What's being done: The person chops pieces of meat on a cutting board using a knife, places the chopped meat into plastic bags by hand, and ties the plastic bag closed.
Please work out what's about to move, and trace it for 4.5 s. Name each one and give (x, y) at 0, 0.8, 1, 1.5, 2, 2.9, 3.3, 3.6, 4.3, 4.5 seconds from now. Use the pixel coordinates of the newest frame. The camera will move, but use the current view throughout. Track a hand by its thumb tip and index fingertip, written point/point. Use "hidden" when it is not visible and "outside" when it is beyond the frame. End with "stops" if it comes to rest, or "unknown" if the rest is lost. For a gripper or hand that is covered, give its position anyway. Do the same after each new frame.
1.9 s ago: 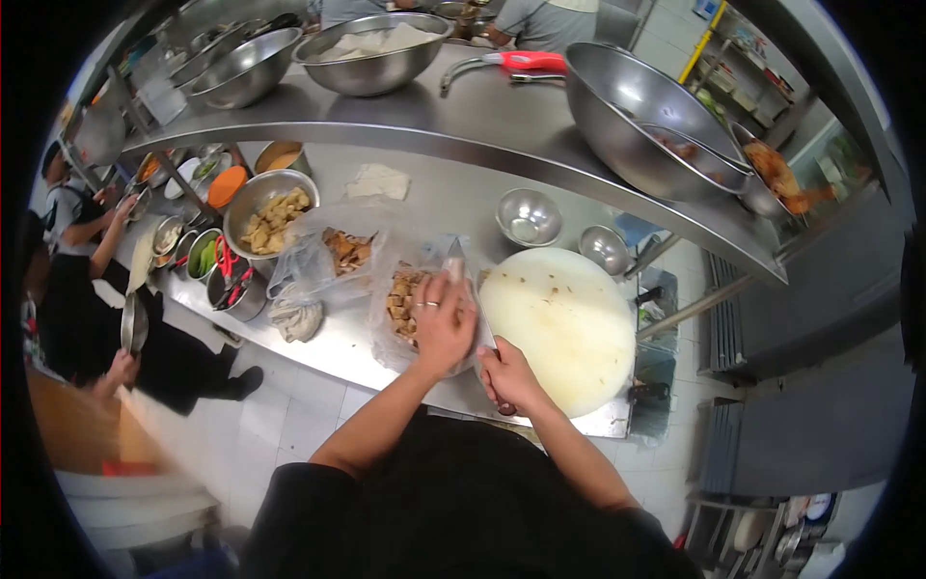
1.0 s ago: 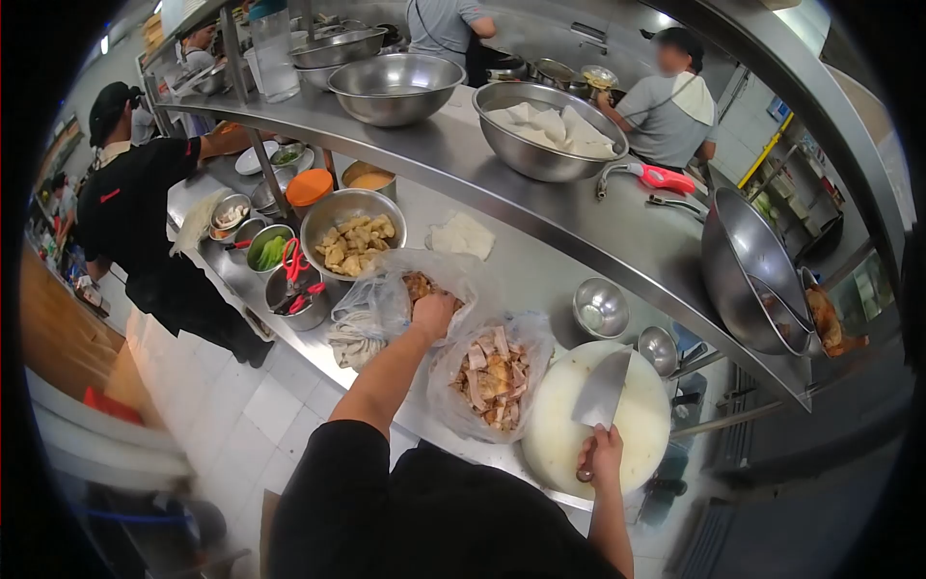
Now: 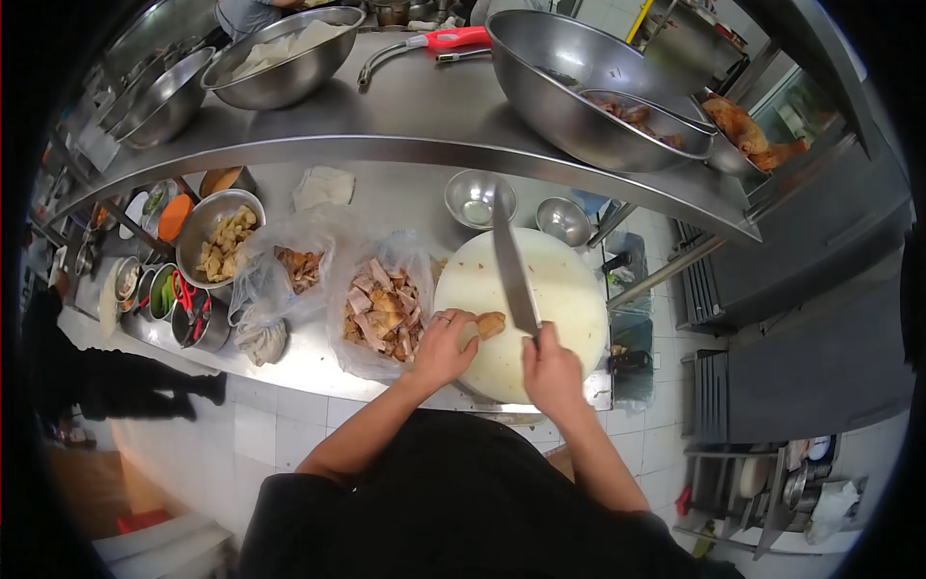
broad kitchen knife with a brown handle: (514, 281) (568, 350) (566, 350) (565, 348) (564, 346) (566, 346) (568, 342) (573, 314) (547, 277) (534, 268)
small golden piece of roast meat: (485, 324) (408, 286) hidden hidden hidden hidden hidden hidden hidden hidden
browned chunk of roast meat: hidden hidden hidden hidden (294, 263) (281, 279) (473, 285) (527, 315) (501, 319) (499, 317)
left hand: (475, 339)/(474, 319) (432, 322)/(437, 296) (403, 318)/(403, 291) (380, 307)/(380, 299) (322, 262)/(304, 247) (273, 268)/(271, 266) (495, 301)/(490, 274) (518, 333)/(511, 295) (481, 336)/(480, 312) (475, 331)/(475, 310)
right hand: (525, 344)/(536, 334) (573, 379)/(572, 389) (572, 377)/(572, 387) (572, 375)/(570, 383) (572, 373)/(570, 384) (571, 374)/(569, 382) (572, 372)/(571, 380) (583, 361)/(591, 356) (562, 330)/(572, 328) (545, 330)/(557, 325)

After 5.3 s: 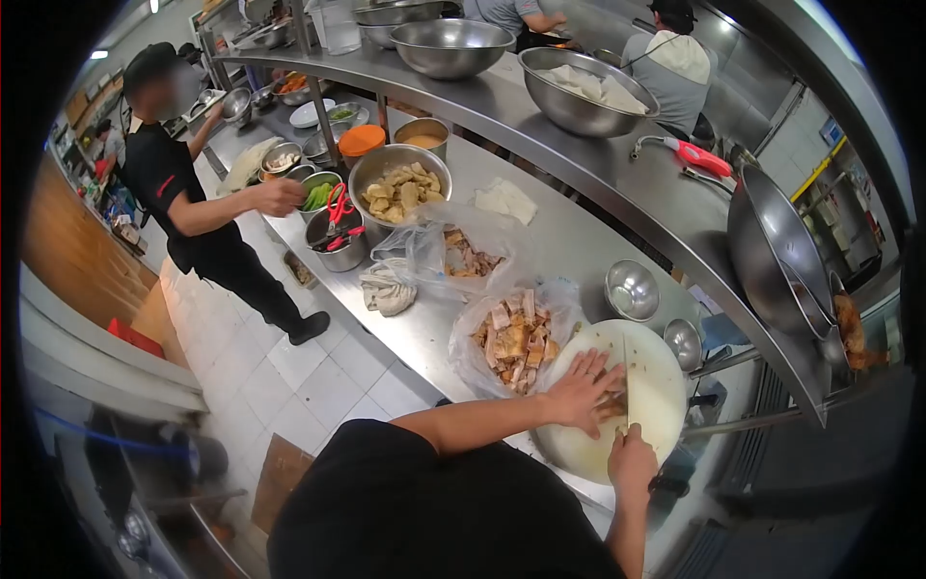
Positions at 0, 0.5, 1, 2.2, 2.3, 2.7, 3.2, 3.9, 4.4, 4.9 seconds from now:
broad kitchen knife with a brown handle: (627, 401) (626, 423) (546, 353) (630, 387) stops
browned chunk of roast meat: (612, 398) (607, 408) (533, 324) hidden hidden hidden hidden hidden hidden hidden
left hand: (595, 436)/(620, 365) (613, 429)/(623, 391) (549, 324)/(546, 307) (473, 254)/(468, 248) (485, 260)/(477, 246) (494, 261)/(491, 257) (494, 253)/(483, 232) (492, 248)/(482, 236) (493, 251)/(481, 236) (471, 246)/(466, 241)
right hand: (625, 435)/(633, 439) (615, 455)/(611, 457) (541, 373)/(538, 378) (623, 413)/(618, 420) stops

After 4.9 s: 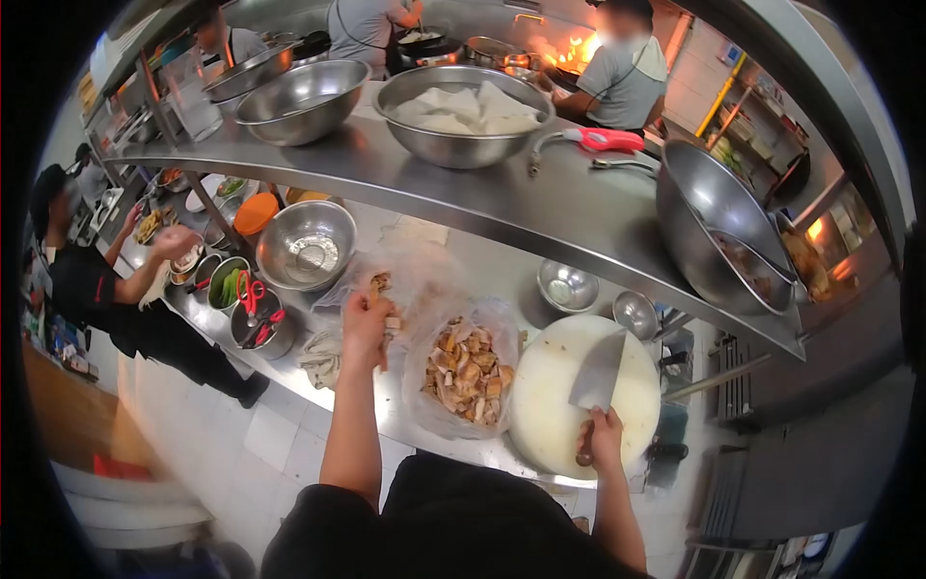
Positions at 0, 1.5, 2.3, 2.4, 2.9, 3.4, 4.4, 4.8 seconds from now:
broad kitchen knife with a brown handle: (596, 384) (626, 370) (622, 390) (636, 391) (605, 398) (598, 423) (607, 394) (610, 398)
long bony piece of roast meat: (382, 321) (576, 409) (593, 409) (593, 409) (587, 414) (586, 409) (460, 349) hidden
left hand: (391, 302)/(384, 298) (552, 418)/(555, 404) (571, 442)/(577, 388) (573, 444)/(576, 387) (583, 445)/(588, 376) (600, 433)/(603, 398) (496, 355)/(480, 322) (490, 394)/(489, 350)
right hand: (595, 406)/(591, 413) (626, 421)/(635, 426) (627, 421)/(632, 421) (642, 422)/(642, 428) (611, 440)/(619, 437) (594, 451)/(591, 453) (608, 419)/(608, 422) (610, 423)/(610, 428)

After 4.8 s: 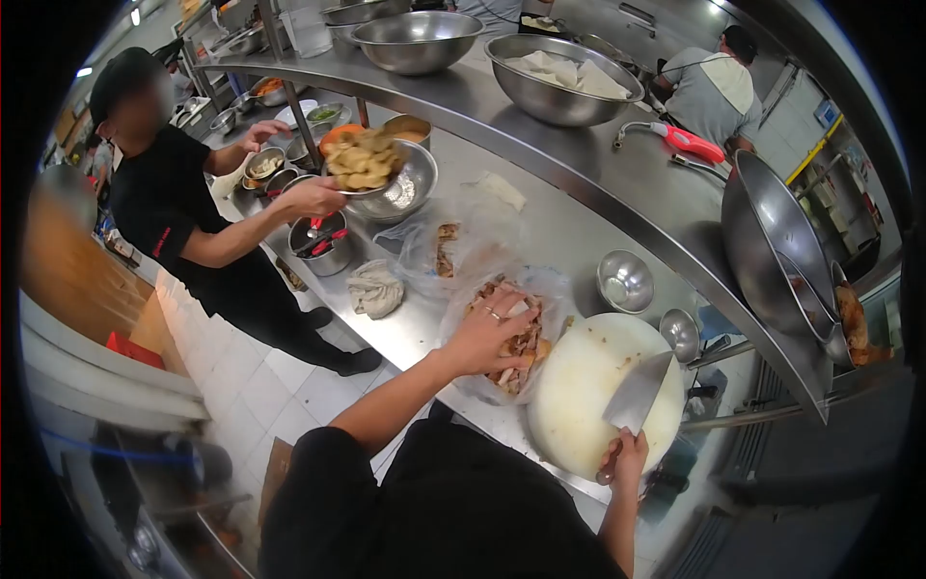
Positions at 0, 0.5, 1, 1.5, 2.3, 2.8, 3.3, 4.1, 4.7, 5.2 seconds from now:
broad kitchen knife with a brown handle: (634, 402) (635, 400) (635, 399) (633, 399) (635, 395) (635, 397) (635, 397) (659, 404) (633, 367) (661, 415)
clear plastic bag of large meat pieces: (451, 249) (463, 249) (460, 250) (470, 229) (458, 245) stops
strip of roast meat: hidden hidden hidden hidden hidden (441, 241) (440, 243) (607, 386) (594, 394) (604, 395)
left hand: (523, 357)/(535, 313) (417, 257)/(406, 257) (419, 258)/(404, 242) (459, 217)/(464, 225) (460, 257)/(450, 232) (461, 249)/(453, 230) (448, 230)/(442, 226) (612, 410)/(616, 393) (569, 399)/(572, 387) (585, 415)/(602, 370)
right hand: (626, 428)/(625, 434) (626, 425)/(624, 433) (627, 425)/(624, 433) (626, 425)/(623, 429) (628, 423)/(622, 429) (627, 423)/(621, 426) (627, 423)/(625, 432) (645, 436)/(643, 442) (618, 422)/(632, 417) (651, 450)/(647, 452)

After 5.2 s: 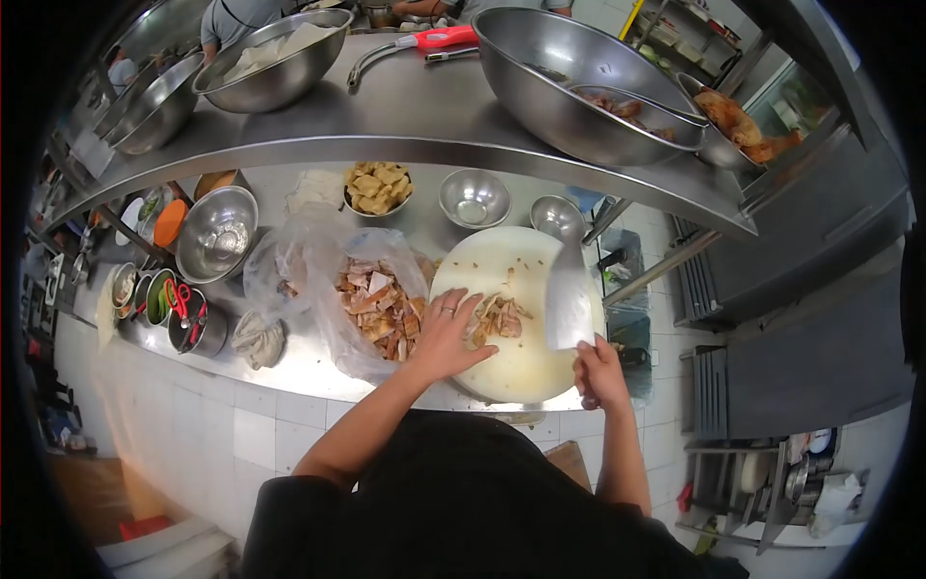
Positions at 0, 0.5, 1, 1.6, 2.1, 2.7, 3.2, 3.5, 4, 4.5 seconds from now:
broad kitchen knife with a brown handle: (569, 307) (469, 312) (480, 291) (494, 295) (499, 295) (498, 293) (498, 292) (502, 291) (536, 286) (502, 264)
clear plastic bag of large meat pieces: (294, 266) (294, 266) (294, 266) (273, 243) (299, 252) stops
strip of roast meat: (496, 318) (461, 302) (354, 288) hidden hidden hidden hidden hidden hidden hidden
pale piece of roast meat with skin: hidden hidden hidden hidden hidden (309, 244) (254, 242) (433, 264) (494, 313) (481, 312)
left hand: (489, 347)/(479, 297) (474, 307)/(468, 288) (359, 282)/(339, 255) (298, 219)/(301, 218) (302, 247)/(286, 240) (319, 240)/(309, 237) (266, 248)/(264, 248) (436, 275)/(426, 257) (472, 333)/(461, 292) (450, 328)/(448, 305)
right hand: (579, 344)/(576, 348) (472, 350)/(471, 351) (491, 324)/(492, 324) (504, 325)/(505, 331) (506, 326)/(507, 331) (504, 324)/(504, 327) (505, 324)/(506, 327) (513, 324)/(514, 329) (550, 341)/(563, 333) (518, 324)/(531, 319)

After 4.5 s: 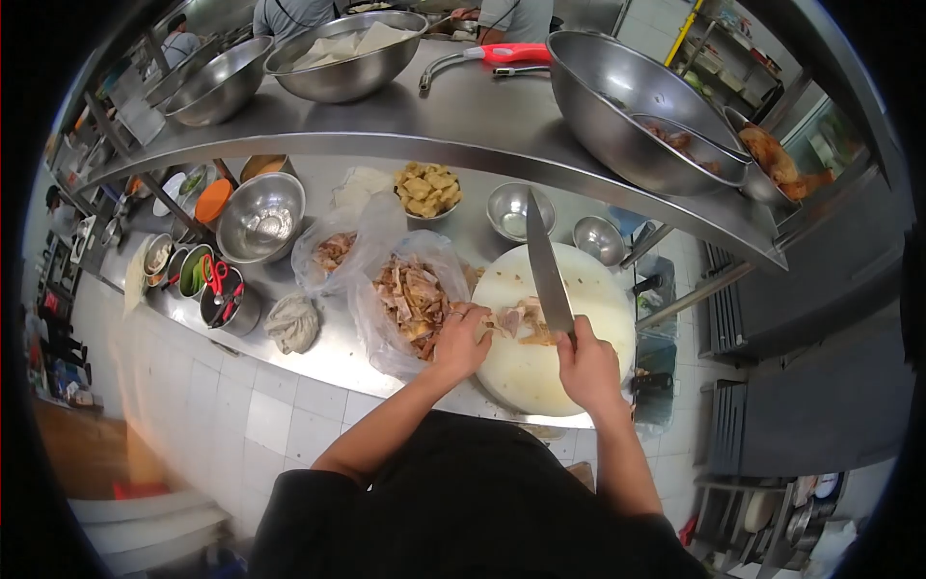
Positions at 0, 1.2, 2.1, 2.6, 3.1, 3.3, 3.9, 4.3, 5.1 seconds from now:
broad kitchen knife with a brown handle: (548, 278) (461, 323) (533, 308) stops
pale piece of roast meat with skin: (521, 323) (434, 297) hidden hidden hidden hidden hidden hidden hidden
handful of meat scraps: hidden hidden (323, 243) (323, 243) (326, 245) (318, 243) (344, 247) (297, 229) (404, 291)
left hand: (489, 336)/(489, 312) (451, 294)/(437, 274) (345, 241)/(339, 234) (328, 261)/(324, 249) (349, 259)/(336, 237) (336, 245)/(329, 240) (362, 234)/(354, 229) (315, 232)/(314, 235) (316, 262)/(288, 248)
right hand: (558, 337)/(570, 334) (462, 345)/(461, 348) (538, 338)/(540, 344) stops

